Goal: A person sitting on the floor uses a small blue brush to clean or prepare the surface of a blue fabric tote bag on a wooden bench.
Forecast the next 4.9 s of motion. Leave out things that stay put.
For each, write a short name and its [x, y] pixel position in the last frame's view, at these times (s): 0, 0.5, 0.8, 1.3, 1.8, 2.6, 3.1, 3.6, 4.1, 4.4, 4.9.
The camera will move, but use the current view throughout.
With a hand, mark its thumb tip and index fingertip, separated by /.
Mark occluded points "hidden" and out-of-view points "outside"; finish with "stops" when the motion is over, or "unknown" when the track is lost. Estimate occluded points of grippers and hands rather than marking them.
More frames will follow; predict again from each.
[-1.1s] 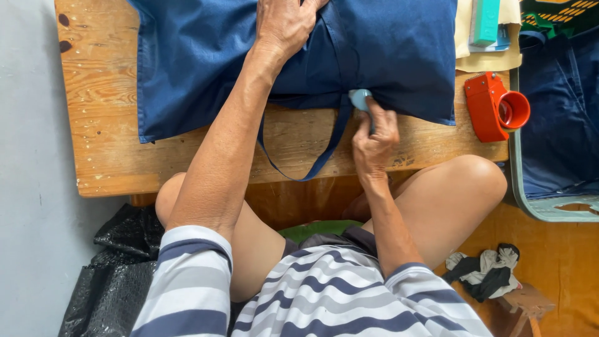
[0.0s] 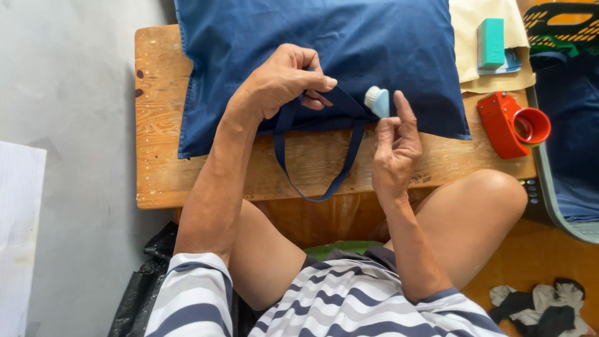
blue fabric tote bag: [320, 51] [326, 53] [324, 47] [321, 46] [316, 51] [291, 50] [284, 46] [273, 45] [268, 45] [275, 41] [310, 47]
small light blue brush: [380, 105] [346, 102] [358, 97] [399, 78] [357, 106] [349, 71] [345, 56] [296, 86] [274, 106] [279, 156] [457, 51]
left hand: [338, 82]/[316, 83] [350, 77]/[336, 89] [362, 59]/[376, 60] [330, 15]/[400, 53] [323, 15]/[389, 45] [331, 53]/[353, 90] [331, 36]/[344, 49] [324, 42]/[334, 56] [318, 29]/[322, 50] [322, 29]/[333, 44] [295, 78]/[228, 48]
right hand: [384, 120]/[399, 94] [349, 119]/[354, 94] [363, 114]/[366, 89] [407, 98]/[414, 69] [356, 122]/[356, 106] [347, 86]/[347, 72] [357, 73]/[362, 51] [311, 95]/[305, 78] [288, 110]/[279, 97] [290, 154]/[285, 154] [453, 58]/[464, 60]

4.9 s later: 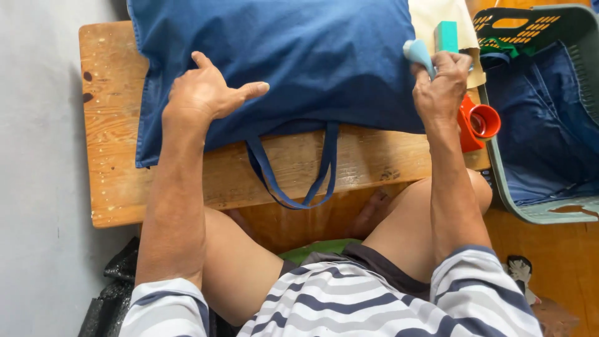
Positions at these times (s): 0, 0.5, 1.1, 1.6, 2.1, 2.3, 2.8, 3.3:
blue fabric tote bag: [279, 51] [300, 67] [325, 106] [320, 112] [325, 110] [323, 114] [325, 112] [329, 110]
small light blue brush: [420, 56] [308, 155] [323, 167] [290, 198] [265, 215] [285, 194] [295, 184] [279, 208]
left hand: [266, 84]/[191, 52] [226, 32]/[213, 38] [251, 203]/[245, 202] [261, 209]/[268, 210] [258, 211]/[263, 215] [260, 207]/[266, 213] [268, 200]/[270, 205] [265, 206]/[266, 206]
right hand: [417, 63]/[427, 65] [299, 162]/[299, 160] [332, 174]/[329, 178] [299, 203]/[292, 188] [271, 221]/[263, 209] [293, 200]/[286, 188] [304, 191]/[298, 178] [285, 212]/[277, 200]

